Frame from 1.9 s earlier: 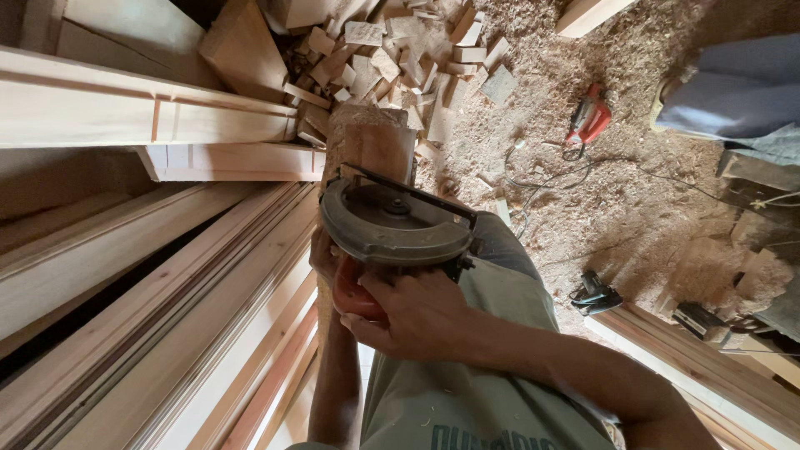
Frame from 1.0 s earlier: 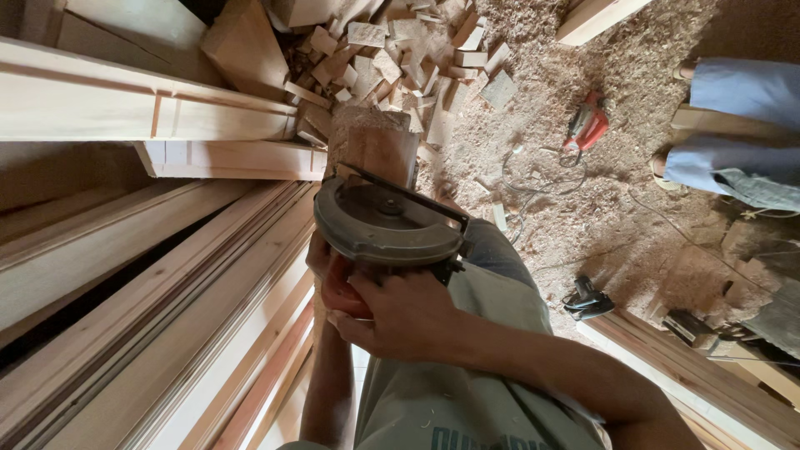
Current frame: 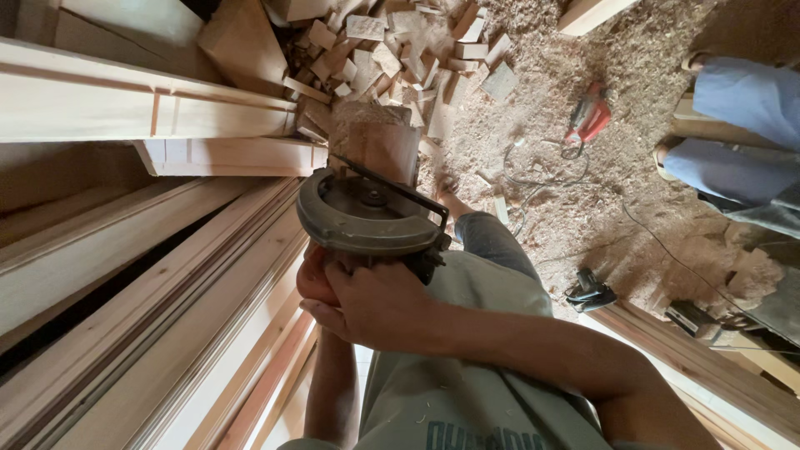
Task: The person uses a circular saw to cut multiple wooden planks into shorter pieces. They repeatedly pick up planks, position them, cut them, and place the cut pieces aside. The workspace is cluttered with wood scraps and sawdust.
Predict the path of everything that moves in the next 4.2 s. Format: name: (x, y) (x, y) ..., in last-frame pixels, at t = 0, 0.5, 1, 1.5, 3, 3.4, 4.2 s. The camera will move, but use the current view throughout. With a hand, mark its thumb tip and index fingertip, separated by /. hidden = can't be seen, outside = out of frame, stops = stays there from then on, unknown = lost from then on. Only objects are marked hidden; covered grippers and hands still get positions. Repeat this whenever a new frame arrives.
circular saw with red handle: (368, 225) (368, 231) (374, 239) (430, 201) (329, 37) (312, 29) (286, 1)
long pale rebated plank with pencil marks: (378, 150) (371, 155) (366, 155) (347, 239) (274, 230) stops
left hand: (340, 238)/(334, 228) (333, 231)/(328, 216) (337, 231)/(323, 221) (327, 227)/(312, 219) (247, 92)/(249, 90) (251, 102)/(247, 97) (261, 100)/(252, 96)
right hand: (310, 309)/(339, 278) (319, 313)/(343, 286) (340, 326)/(353, 290) (429, 261)/(415, 233) (355, 76)/(349, 45) (339, 75)/(336, 52) (320, 55)/(312, 29)

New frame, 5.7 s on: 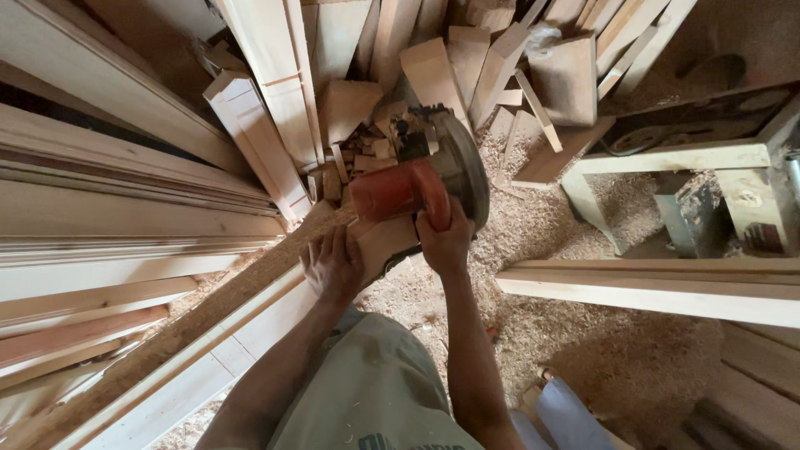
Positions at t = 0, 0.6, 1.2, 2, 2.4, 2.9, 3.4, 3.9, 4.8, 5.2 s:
circular saw with red handle: (428, 181) (439, 212) (409, 226) (383, 205) (370, 200) (343, 179) (411, 251) (436, 290) (301, 379) (163, 397)
long pale rebated plank with pencil marks: (269, 319) (226, 313) (201, 288) (206, 283) (204, 285) (191, 300) (181, 309) (167, 322) (223, 316) (230, 293)
left hand: (349, 237)/(342, 225) (320, 227)/(316, 222) (270, 211)/(259, 210) (276, 209)/(266, 204) (278, 212)/(269, 207) (281, 215)/(270, 209) (264, 225)/(253, 223) (262, 283)/(227, 250) (174, 397)/(142, 339) (111, 383)/(112, 352)
right hand: (422, 212)/(432, 196) (445, 254)/(454, 235) (426, 256)/(422, 236) (403, 228)/(388, 203) (392, 224)/(371, 196) (364, 202)/(354, 184) (423, 279)/(413, 245) (439, 319)/(445, 280) (287, 422)/(310, 374) outside/(138, 396)

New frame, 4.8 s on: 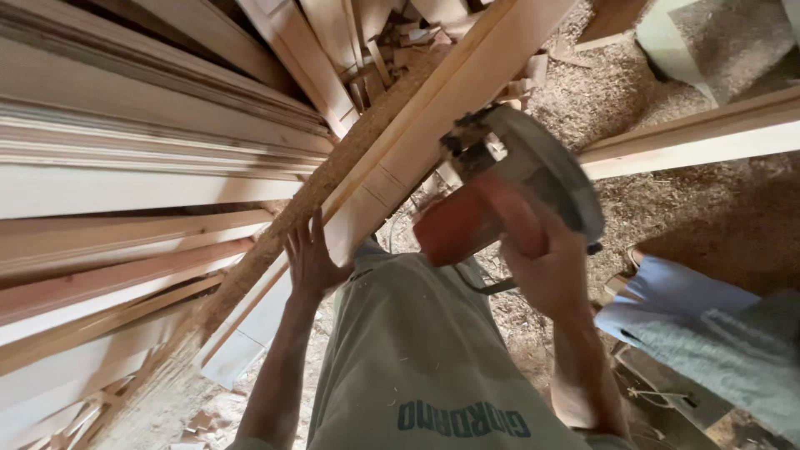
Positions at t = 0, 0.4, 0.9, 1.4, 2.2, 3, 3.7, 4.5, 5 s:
circular saw with red handle: (512, 196) (389, 222) (330, 231) (326, 224) (327, 221) (328, 216) (324, 207) (321, 214) (318, 215)
long pale rebated plank with pencil marks: (375, 181) (383, 153) (386, 168) (372, 171) (367, 171) (371, 172) (365, 163) (353, 165) (353, 162)
left hand: (349, 259)/(312, 208) (307, 241)/(296, 218) (295, 232)/(292, 212) (298, 215)/(299, 212) (300, 216)/(298, 211) (298, 217)/(295, 213) (297, 214)/(292, 210) (290, 205)/(287, 202) (294, 207)/(291, 203)
right hand: (506, 237)/(521, 191) (367, 276)/(369, 221) (257, 286)/(286, 256) (246, 256)/(281, 254) (249, 253)/(284, 246) (252, 250)/(282, 246) (250, 241)/(278, 246) (250, 257)/(279, 247) (242, 252)/(273, 235)

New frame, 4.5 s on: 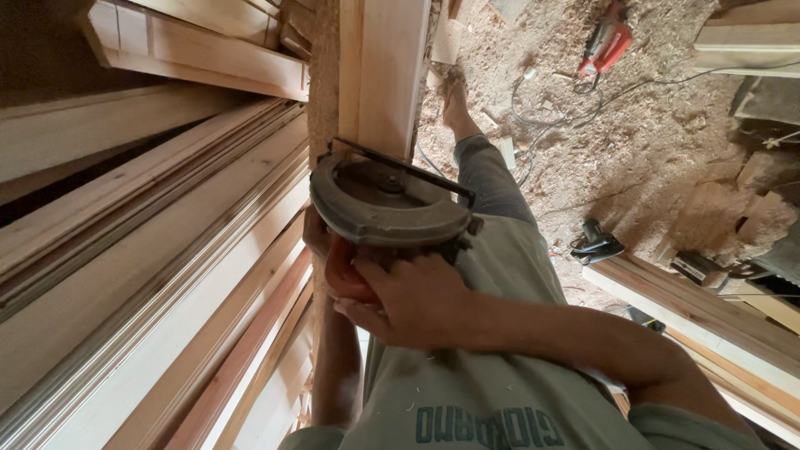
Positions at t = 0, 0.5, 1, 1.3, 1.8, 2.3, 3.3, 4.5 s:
circular saw with red handle: (385, 217) (383, 222) (384, 217) (385, 218) (388, 222) (378, 207) (378, 209) (550, 106)
long pale rebated plank with pencil marks: (381, 112) (380, 111) (382, 109) (385, 111) (390, 116) (383, 105) (363, 102) (264, 130)
left hand: (344, 198)/(338, 195) (349, 201)/(343, 196) (353, 203)/(345, 197) (352, 204)/(344, 196) (349, 204)/(341, 195) (349, 208)/(340, 198) (325, 200)/(322, 193) (314, 112)/(215, 70)
right hand: (347, 311)/(364, 273) (337, 313)/(352, 269) (339, 307)/(353, 261) (343, 307)/(356, 264) (348, 311)/(365, 276) (338, 295)/(356, 265) (338, 302)/(353, 269) (523, 169)/(489, 131)

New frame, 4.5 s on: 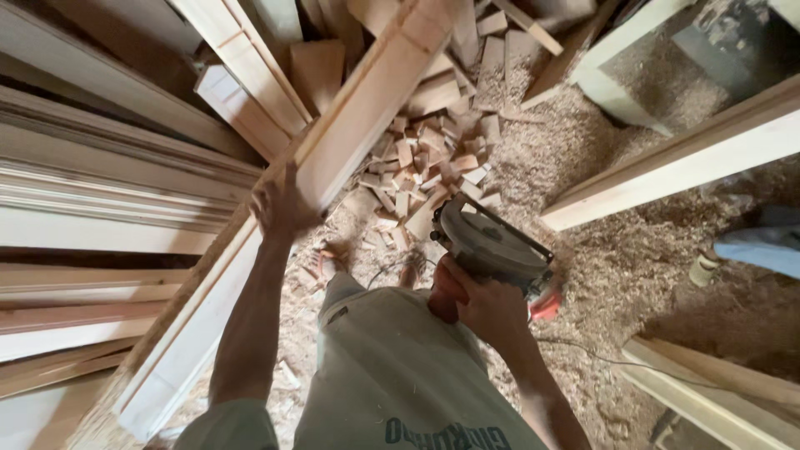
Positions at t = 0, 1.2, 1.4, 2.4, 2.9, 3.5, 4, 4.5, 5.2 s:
circular saw with red handle: (485, 256) (469, 247) (468, 246) (464, 248) (387, 252) (344, 255) (347, 254) (348, 247) (345, 242)
long pale rebated plank with pencil marks: (294, 206) (165, 311) (217, 293) (300, 275) (318, 279) (369, 216) (373, 215) (377, 210) (379, 203)
left hand: (333, 210)/(287, 161) (33, 392)/(52, 386) (141, 342)/(166, 327) (291, 356)/(249, 313) (309, 285)/(294, 269) (318, 263)/(312, 244) (318, 261)/(315, 244) (316, 258)/(315, 244) (319, 254)/(321, 243)
right hand: (460, 295)/(444, 257) (445, 285)/(435, 243) (441, 276)/(434, 238) (437, 288)/(431, 246) (357, 306)/(358, 254) (275, 299)/(306, 283) (277, 288)/(308, 278) (280, 284)/(309, 273) (277, 275)/(307, 274)

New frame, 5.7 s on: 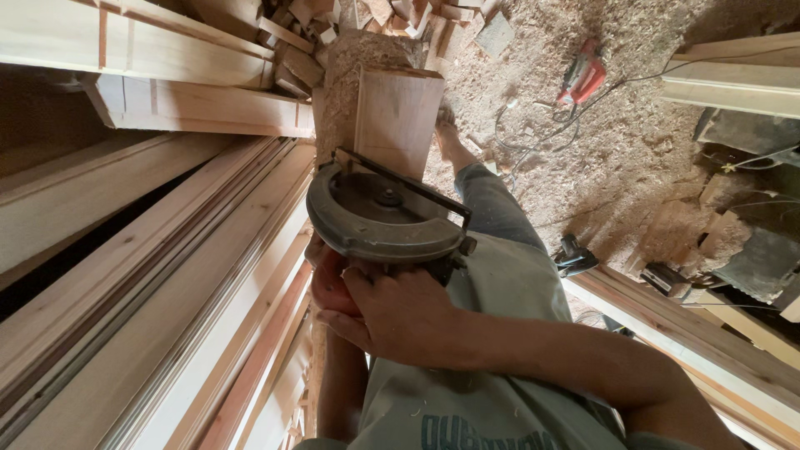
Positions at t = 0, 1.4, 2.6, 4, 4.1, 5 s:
circular saw with red handle: (381, 229) (383, 228) (384, 220) (376, 203) (375, 204) (453, 240)
long pale rebated plank with pencil marks: (394, 125) (374, 124) (377, 120) (394, 119) (391, 118) (365, 242)
left hand: (351, 237)/(351, 222) (347, 211)/(335, 204) (353, 220)/(350, 207) (336, 220)/(341, 207) (336, 221)/(339, 207) (352, 262)/(334, 245)
right hand: (330, 319)/(356, 286) (336, 320)/(360, 282) (333, 314)/(359, 279) (315, 289)/(347, 259) (313, 291)/(346, 263) (452, 316)/(437, 279)

